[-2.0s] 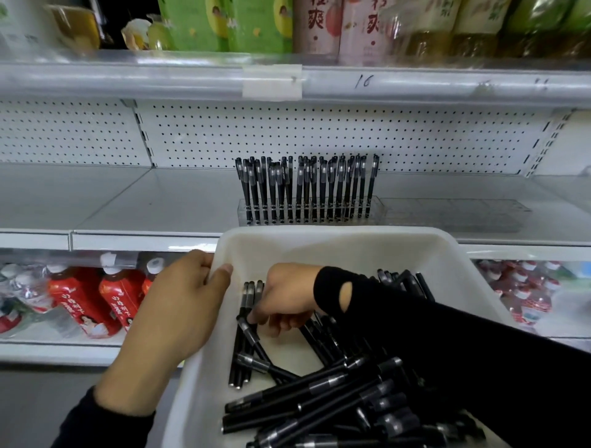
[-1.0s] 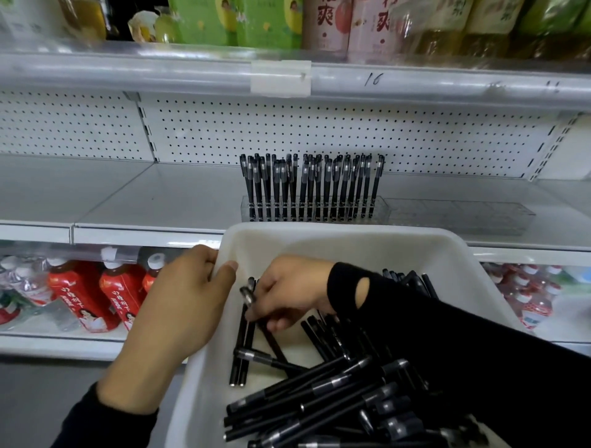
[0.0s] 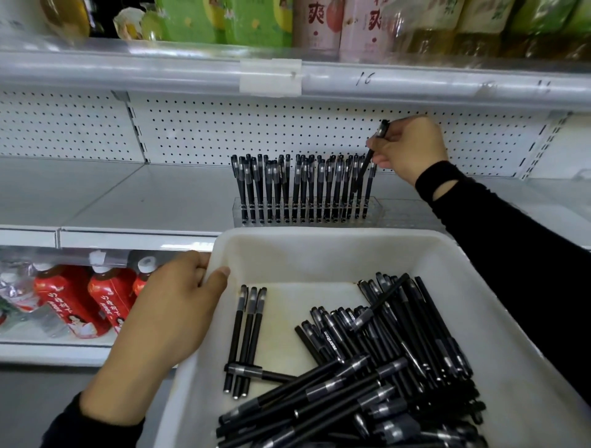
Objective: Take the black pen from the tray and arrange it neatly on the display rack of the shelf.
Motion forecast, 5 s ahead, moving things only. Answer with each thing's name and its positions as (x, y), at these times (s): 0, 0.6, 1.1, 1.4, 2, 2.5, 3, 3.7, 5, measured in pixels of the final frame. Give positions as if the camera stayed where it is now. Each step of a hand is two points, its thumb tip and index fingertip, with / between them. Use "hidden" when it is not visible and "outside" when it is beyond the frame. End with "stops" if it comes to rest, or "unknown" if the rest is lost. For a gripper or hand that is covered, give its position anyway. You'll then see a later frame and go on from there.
black pen: (367, 161) (361, 186) (358, 187) hidden hidden hidden hidden hidden hidden
black pen: hidden hidden hidden hidden (332, 330) (321, 296) (368, 170) (374, 173) (367, 186)
right hand: (369, 142)/(373, 142) (355, 169)/(362, 177) (348, 186)/(365, 190) (335, 189)/(364, 204) (323, 337)/(315, 325) (299, 263)/(301, 266) (383, 129)/(382, 132) (377, 148)/(378, 143) (362, 169)/(370, 170)

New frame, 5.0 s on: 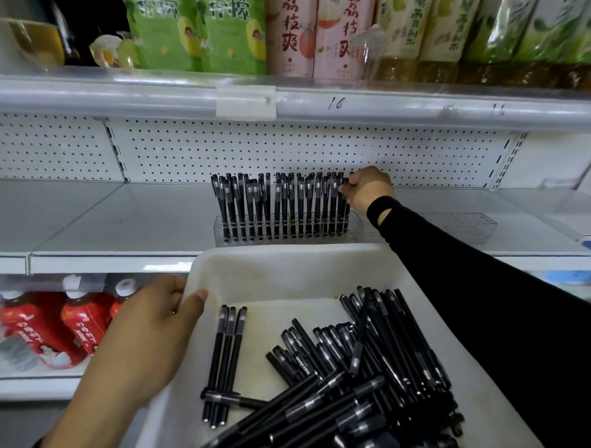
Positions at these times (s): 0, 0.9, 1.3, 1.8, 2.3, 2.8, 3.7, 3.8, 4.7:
white plastic tray: (319, 362) (334, 370) (337, 369) (342, 368) stops
black pen: (361, 332) (361, 332) (381, 322) (380, 229) (362, 191) (367, 180) (351, 204) stops
black pen: (233, 365) (233, 365) (233, 365) (233, 365) (233, 365) (233, 365) (233, 365) (233, 365) (252, 361)
left hand: (200, 286)/(205, 295) (217, 283)/(219, 294) (221, 280)/(223, 291) (226, 281)/(226, 291) (225, 281)/(227, 295) (224, 280)/(226, 291) (222, 282)/(225, 293) (222, 282)/(225, 293) (211, 284)/(212, 296)
right hand: (340, 185)/(348, 185) (366, 302)/(368, 299) (354, 300)/(358, 293) (364, 212)/(361, 206) (358, 213)/(345, 209) (355, 190)/(355, 193) (352, 203)/(360, 207) (357, 202)/(364, 205) (247, 338)/(258, 331)

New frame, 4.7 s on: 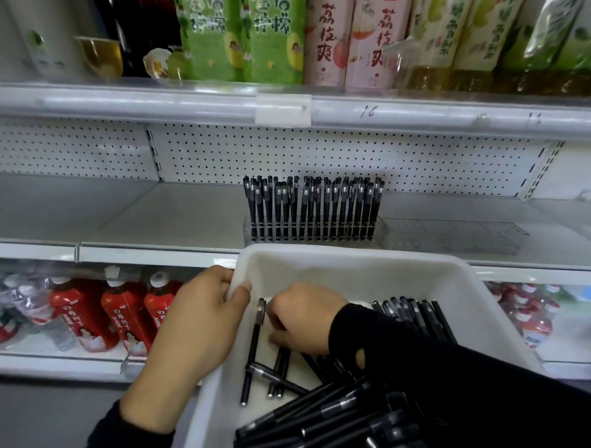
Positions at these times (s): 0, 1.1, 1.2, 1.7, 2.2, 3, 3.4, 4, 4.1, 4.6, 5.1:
white plastic tray: (368, 362) (351, 359) (349, 358) (334, 356) (336, 356) (347, 358) (345, 357) (347, 359) (348, 359) (344, 355) (352, 368)
black pen: (285, 351) (270, 191) (268, 181) (258, 189) (254, 205) (247, 210) stops
black pen: (284, 382) (284, 382) (284, 382) (284, 382) (284, 382) (284, 382) (271, 337) (273, 214) (275, 187) (267, 198) (263, 212)
left hand: (246, 279)/(246, 290) (234, 282)/(237, 288) (231, 282)/(234, 289) (219, 281)/(220, 288) (222, 283)/(222, 295) (229, 282)/(230, 290) stops
right hand: (275, 332)/(285, 327) (269, 181)/(268, 184) (267, 172)/(268, 172) (254, 187)/(256, 191) (250, 206)/(262, 213) (270, 359)/(302, 341) (269, 331)/(286, 336) (279, 202)/(278, 204) (279, 180)/(278, 182) (266, 197)/(271, 202) (265, 214)/(277, 221)

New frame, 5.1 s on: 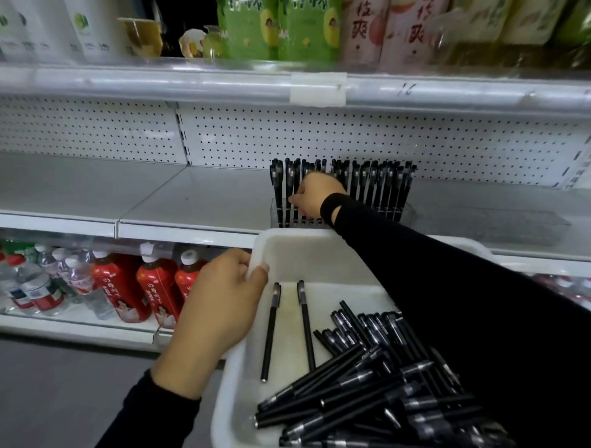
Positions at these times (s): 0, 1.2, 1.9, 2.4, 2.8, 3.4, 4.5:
white plastic tray: (380, 344) (388, 350) (386, 347) (396, 351) (385, 346) (387, 345) (381, 322)
black pen: hidden (355, 298) (347, 198) (325, 160) (303, 173) (299, 191) hidden
black pen: (307, 326) (307, 326) (307, 326) (307, 326) (307, 326) (307, 326) (297, 304)
left hand: (264, 258)/(263, 268) (266, 261)/(263, 271) (264, 261)/(262, 267) (275, 269)/(276, 272) (270, 264)/(268, 280) (273, 266)/(270, 279) (263, 244)/(258, 259)
right hand: (292, 196)/(303, 204) (334, 258)/(337, 264) (355, 230)/(338, 219) (312, 180)/(311, 184) (298, 196)/(302, 199) (296, 195)/(304, 198) (293, 302)/(298, 296)

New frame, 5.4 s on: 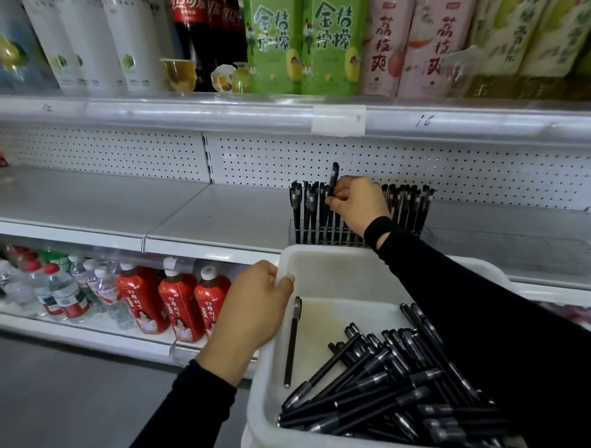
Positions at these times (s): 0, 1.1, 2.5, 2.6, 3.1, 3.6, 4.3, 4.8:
black pen: (293, 342) (292, 344) (344, 194) (342, 199) (337, 214) hidden hidden hidden
black pen: (321, 371) (321, 371) (321, 371) (321, 371) (321, 371) (321, 371) (329, 297) (366, 184)
right hand: (327, 198)/(332, 195) (301, 326)/(295, 334) (340, 195)/(340, 191) (341, 199)/(341, 198) (332, 215)/(340, 219) (317, 296)/(327, 299) (340, 292)/(337, 288) (358, 193)/(353, 192)

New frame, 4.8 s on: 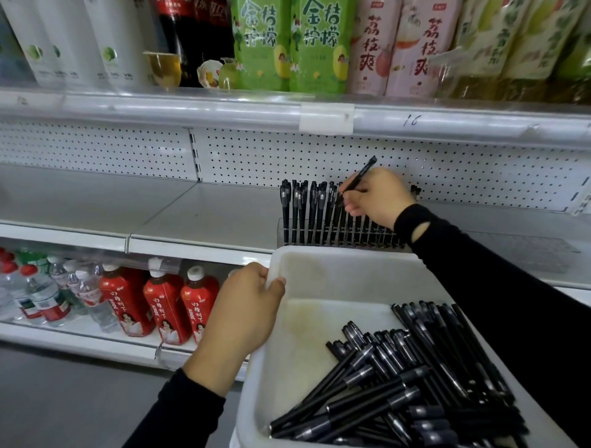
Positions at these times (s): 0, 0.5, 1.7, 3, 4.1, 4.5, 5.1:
black pen: (354, 183) (332, 207) (336, 213) hidden hidden hidden hidden
black pen: hidden hidden hidden (355, 337) (349, 200) (342, 215) hidden
left hand: (281, 273)/(278, 283) (280, 273)/(276, 282) (282, 273)/(278, 283) (281, 274)/(276, 289) (281, 275)/(276, 286) (282, 274)/(278, 282) (267, 268)/(263, 282)
right hand: (347, 193)/(342, 191) (328, 214)/(332, 221) (326, 220)/(337, 229) (346, 342)/(368, 339) (351, 187)/(350, 181) (335, 200)/(340, 209) (364, 256)/(378, 263)

